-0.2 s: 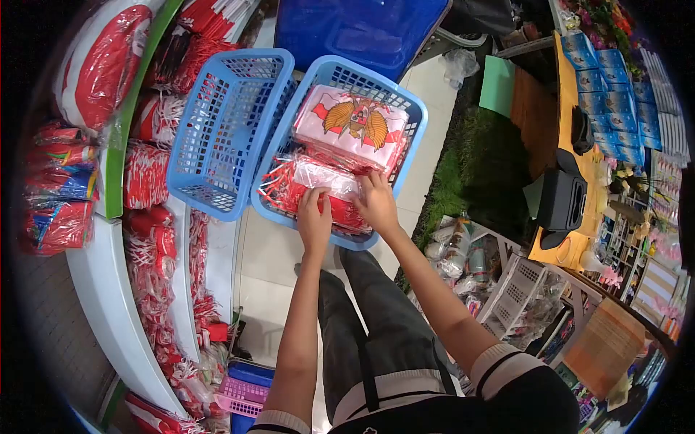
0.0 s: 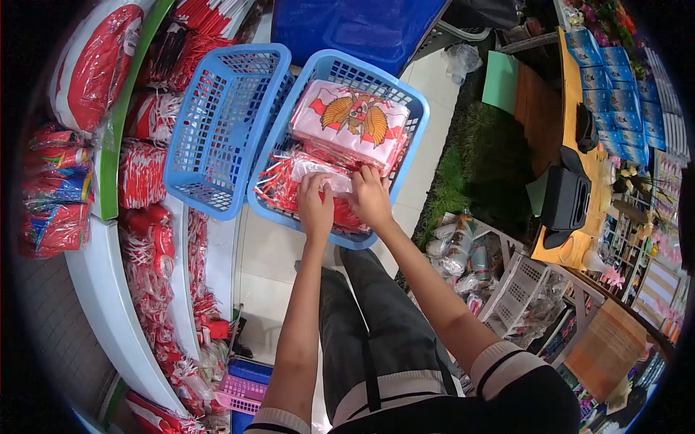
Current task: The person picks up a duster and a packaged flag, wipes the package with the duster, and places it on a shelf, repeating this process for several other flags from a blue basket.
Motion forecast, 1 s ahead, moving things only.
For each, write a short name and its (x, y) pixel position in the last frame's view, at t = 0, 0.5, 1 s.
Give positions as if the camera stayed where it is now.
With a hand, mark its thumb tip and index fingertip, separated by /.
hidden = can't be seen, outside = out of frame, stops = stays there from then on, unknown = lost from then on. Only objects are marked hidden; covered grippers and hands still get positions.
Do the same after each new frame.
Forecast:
packaged red and white flag: (317, 190) (325, 212) (169, 427)
left hand: (327, 186)/(326, 177) (284, 221)/(295, 202) outside/(153, 412)
right hand: (348, 196)/(354, 175) (347, 215)/(341, 200) outside/(182, 424)

